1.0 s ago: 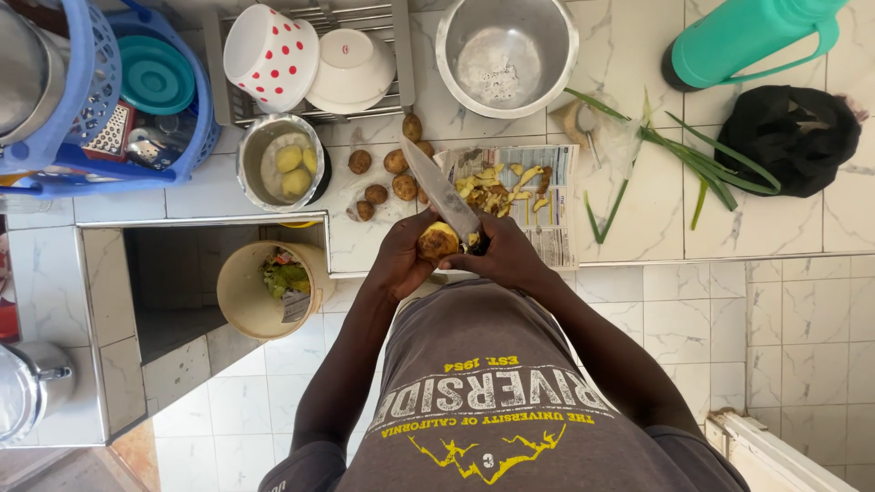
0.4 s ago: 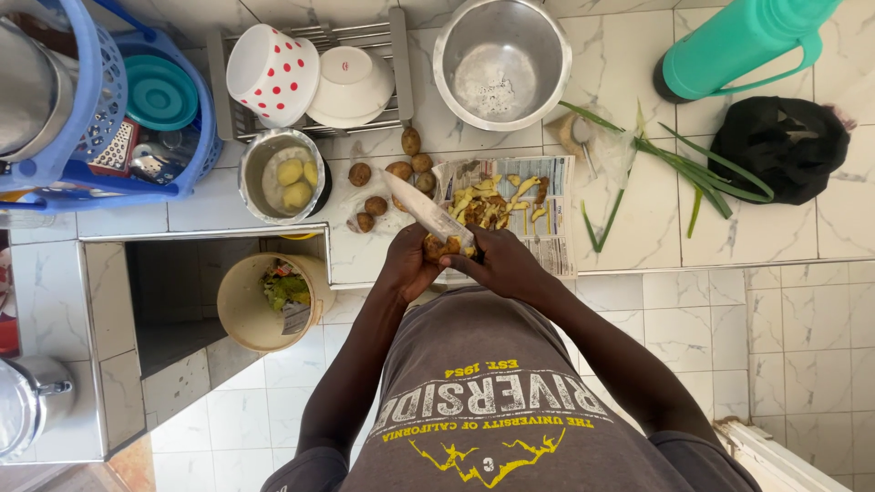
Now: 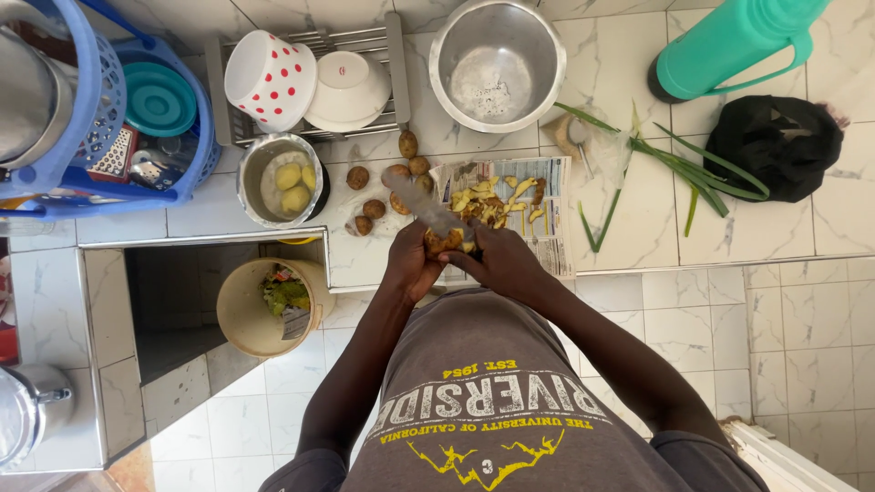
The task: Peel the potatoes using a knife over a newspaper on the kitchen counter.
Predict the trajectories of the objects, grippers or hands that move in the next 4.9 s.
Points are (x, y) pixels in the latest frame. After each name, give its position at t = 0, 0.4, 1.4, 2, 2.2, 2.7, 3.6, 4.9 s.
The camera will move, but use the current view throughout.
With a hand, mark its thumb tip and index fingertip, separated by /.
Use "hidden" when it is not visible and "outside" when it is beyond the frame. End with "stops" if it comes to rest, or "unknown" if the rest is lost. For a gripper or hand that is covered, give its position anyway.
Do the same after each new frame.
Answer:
large kitchen knife with dark handle: (437, 219) (433, 210) (441, 202) (431, 213) (427, 218) (447, 191) (436, 215) (442, 200)
left hand: (439, 209)/(452, 212) (433, 203)/(453, 201) (428, 194)/(460, 196) (423, 200)/(447, 200) (418, 200)/(443, 200) (402, 194)/(441, 200) (429, 203)/(439, 210) (405, 194)/(431, 206)
right hand: (444, 253)/(461, 225) (448, 244)/(465, 225) (435, 254)/(469, 249) (443, 248)/(461, 236) (441, 247)/(457, 230) (432, 251)/(469, 242) (437, 254)/(455, 215) (433, 256)/(470, 209)

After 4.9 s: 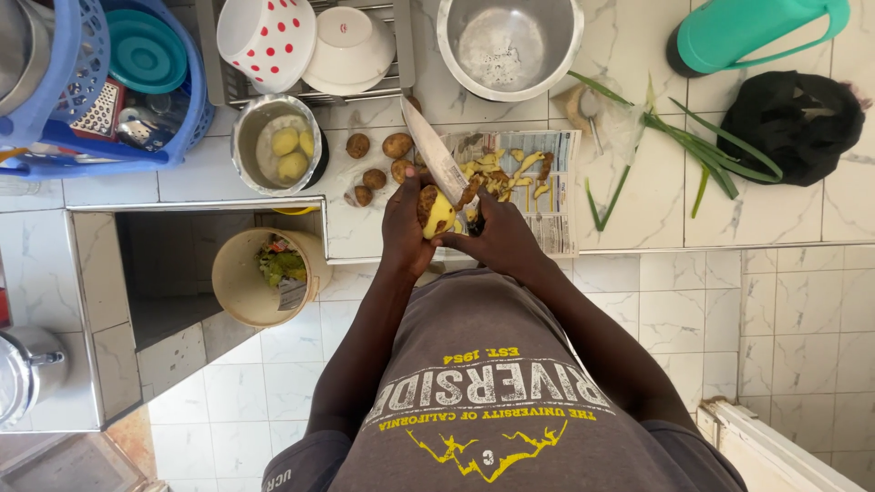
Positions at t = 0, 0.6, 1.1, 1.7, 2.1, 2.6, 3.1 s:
large kitchen knife with dark handle: (447, 175) (445, 186) (438, 197) (465, 162) (447, 177) (448, 173) (481, 168)
partly peeled potato: (436, 212) (445, 220) (449, 222) (435, 197) (434, 206) (436, 196) (435, 194)
left hand: (409, 167)/(436, 180) (432, 174)/(449, 182) (441, 182)/(455, 185) (397, 170)/(430, 175) (396, 170)/(430, 177) (402, 165)/(434, 180) (416, 170)/(442, 161)
right hand: (437, 233)/(476, 185) (445, 235)/(480, 228) (453, 235)/(471, 230) (457, 207)/(465, 222) (437, 222)/(469, 228) (456, 199)/(471, 235) (462, 203)/(471, 204)

